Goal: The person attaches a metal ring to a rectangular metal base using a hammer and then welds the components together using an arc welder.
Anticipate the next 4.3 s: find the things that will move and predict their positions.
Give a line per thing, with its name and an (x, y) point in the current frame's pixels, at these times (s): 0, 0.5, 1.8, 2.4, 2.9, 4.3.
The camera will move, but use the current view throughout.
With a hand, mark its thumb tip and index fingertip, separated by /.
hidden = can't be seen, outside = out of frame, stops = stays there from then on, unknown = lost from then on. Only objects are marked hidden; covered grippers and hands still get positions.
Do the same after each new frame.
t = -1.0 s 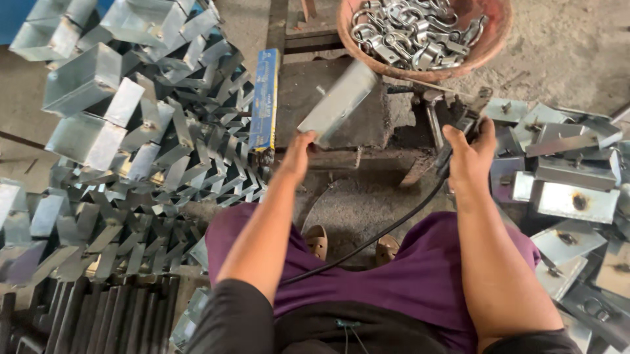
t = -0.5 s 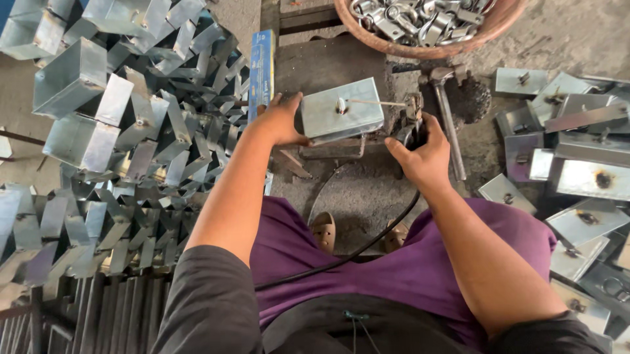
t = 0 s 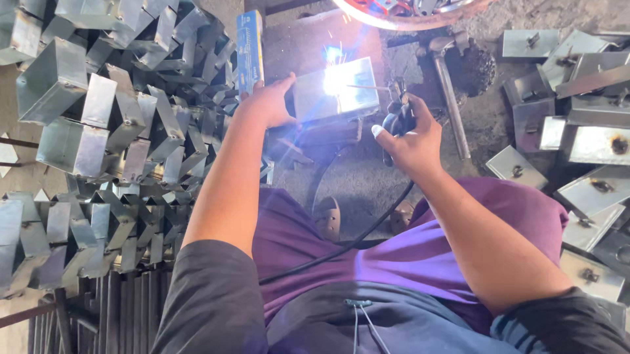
rectangular galvanized metal box base: (335, 91) (336, 87) (345, 72) (327, 102) stops
black welding electrode holder with rod and cable: (398, 116) (404, 110) (405, 100) (364, 144) (289, 176) (288, 166)
left hand: (296, 129)/(292, 73) (298, 123)/(294, 68) (305, 117)/(299, 51) (363, 200)/(359, 175) (383, 203)/(386, 185) (373, 200)/(379, 186)
right hand: (377, 127)/(397, 104) (383, 124)/(402, 100) (383, 114)/(403, 89) (355, 160)/(373, 113) (298, 189)/(286, 165) (297, 180)/(286, 154)

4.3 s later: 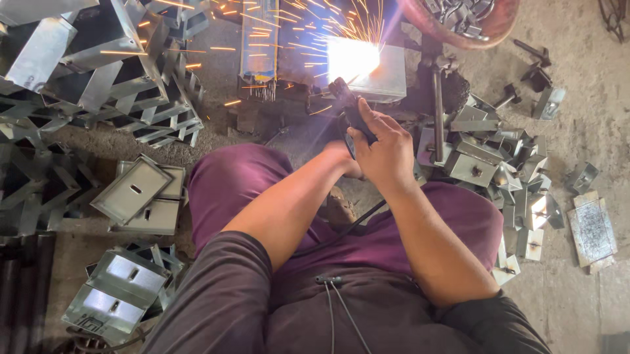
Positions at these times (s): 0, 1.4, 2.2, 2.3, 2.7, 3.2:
rectangular galvanized metal box base: (366, 70) (400, 81) outside outside outside hidden
black welding electrode holder with rod and cable: (351, 113) (451, 251) (455, 256) (463, 258) hidden hidden
left hand: (365, 176)/(368, 165) (328, 98)/(352, 35) (507, 257)/(542, 231) (468, 246)/(491, 222) (318, 124)/(316, 102) outside
right hand: (351, 131)/(360, 99) (470, 246)/(461, 242) (466, 265)/(457, 272) (478, 266)/(469, 274) (519, 215)/(508, 223) (424, 131)/(421, 139)

